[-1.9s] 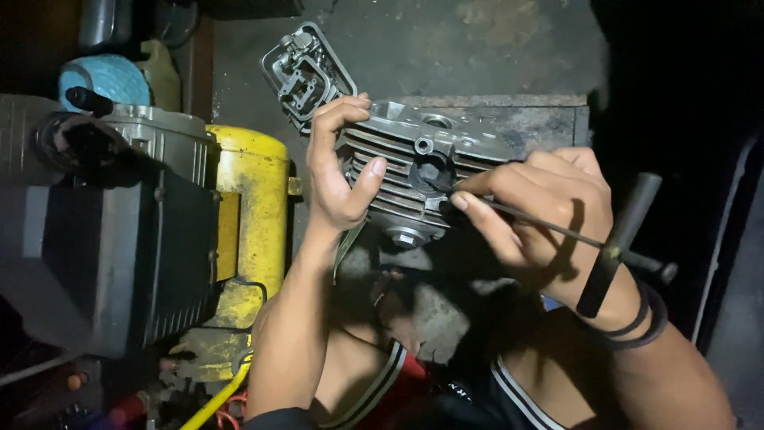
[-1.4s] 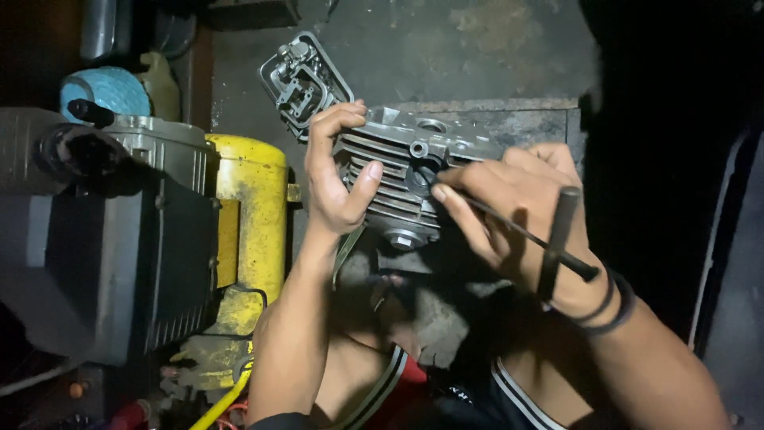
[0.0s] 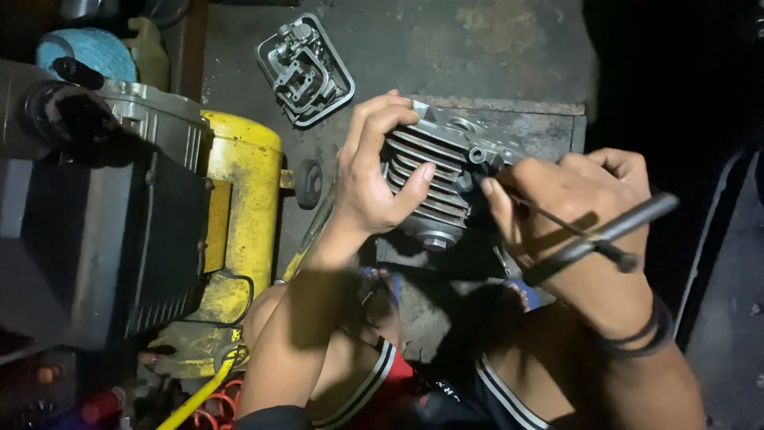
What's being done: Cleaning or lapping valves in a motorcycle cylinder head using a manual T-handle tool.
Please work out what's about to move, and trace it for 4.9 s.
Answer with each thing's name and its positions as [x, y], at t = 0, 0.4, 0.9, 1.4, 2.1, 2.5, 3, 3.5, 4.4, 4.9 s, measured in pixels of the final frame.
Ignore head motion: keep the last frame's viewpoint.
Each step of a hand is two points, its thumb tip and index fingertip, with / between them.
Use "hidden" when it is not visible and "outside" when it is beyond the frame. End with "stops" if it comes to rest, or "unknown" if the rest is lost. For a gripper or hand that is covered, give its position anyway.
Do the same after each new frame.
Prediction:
finned metal cylinder head: [439, 171] [447, 175] [460, 176] [488, 141] [492, 143] [488, 140] [484, 138] stops
metal T-handle tool: [566, 226] [583, 209] [595, 196] [647, 235] [665, 204] [622, 224] [595, 233] [558, 228] [599, 218] [595, 202]
left hand: [428, 168]/[414, 116] [439, 171]/[425, 121] [466, 171]/[457, 122] [477, 113]/[475, 64] [481, 111]/[478, 61] [479, 107]/[476, 57] [481, 106]/[476, 55] [484, 110]/[477, 56] stops
right hand: [497, 173]/[518, 196] [502, 174]/[520, 192] [522, 170]/[540, 189] [558, 170]/[565, 169] [570, 148]/[577, 153] [547, 155]/[558, 162] [536, 156]/[543, 159] [523, 158]/[530, 168] [542, 161]/[547, 158] [544, 154]/[541, 140]

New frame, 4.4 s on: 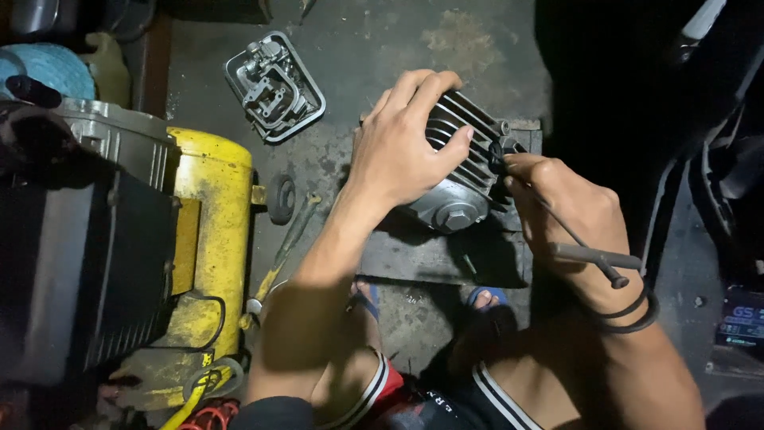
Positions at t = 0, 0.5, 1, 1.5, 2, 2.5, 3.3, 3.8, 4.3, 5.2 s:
metal T-handle tool: [573, 234] [568, 219] [566, 211] [553, 189] [567, 190] [580, 186] [599, 206] [579, 191] [570, 193] [579, 176]
right hand: [517, 179]/[522, 177] [519, 172]/[516, 160] [514, 166]/[517, 159] [512, 164]/[518, 157] [512, 159]/[515, 159] [517, 159]/[526, 166] [525, 164]/[519, 154] [519, 171]/[512, 165] [517, 163]/[521, 164] [515, 154]/[519, 157]

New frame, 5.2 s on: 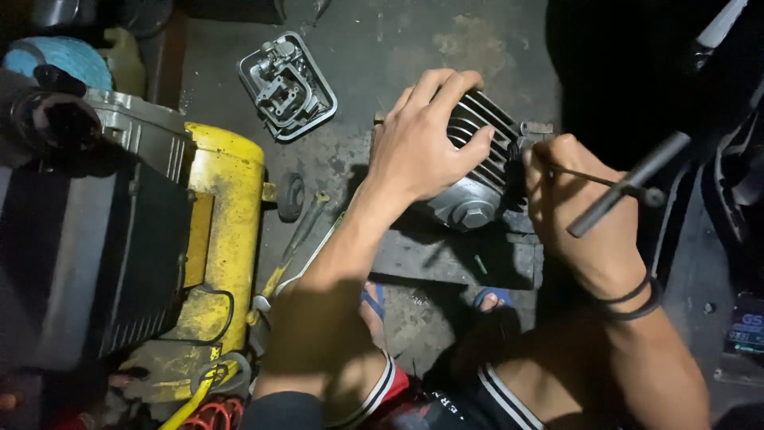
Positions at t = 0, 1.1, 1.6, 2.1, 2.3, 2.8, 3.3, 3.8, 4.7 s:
metal T-handle tool: [599, 180] [614, 194] [558, 217] [634, 197] [613, 211] [602, 182] [605, 192] [603, 183] [609, 177]

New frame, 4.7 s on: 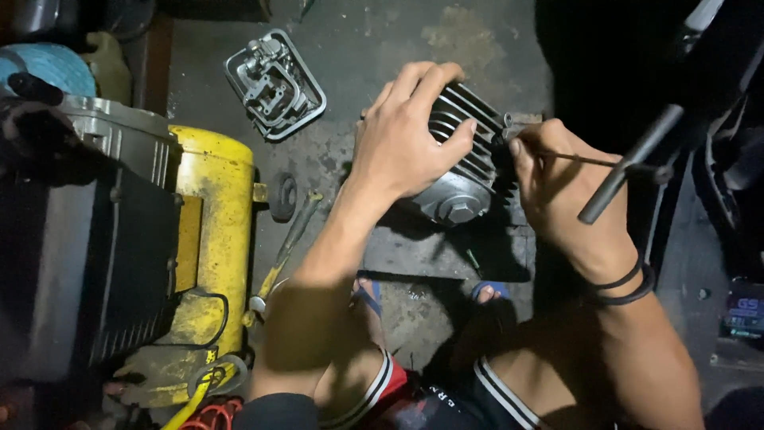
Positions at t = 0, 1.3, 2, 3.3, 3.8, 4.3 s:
metal T-handle tool: [594, 162] [638, 209] [638, 182] [617, 174] [581, 149] [579, 138]
left hand: [464, 130]/[456, 76] [457, 144]/[458, 91] [457, 142]/[457, 87] [456, 146]/[456, 94] stops
right hand: [523, 143]/[529, 140] [546, 163]/[549, 166] [544, 155]/[546, 169] [518, 157]/[524, 172] [505, 146]/[516, 169] [503, 140]/[518, 161]

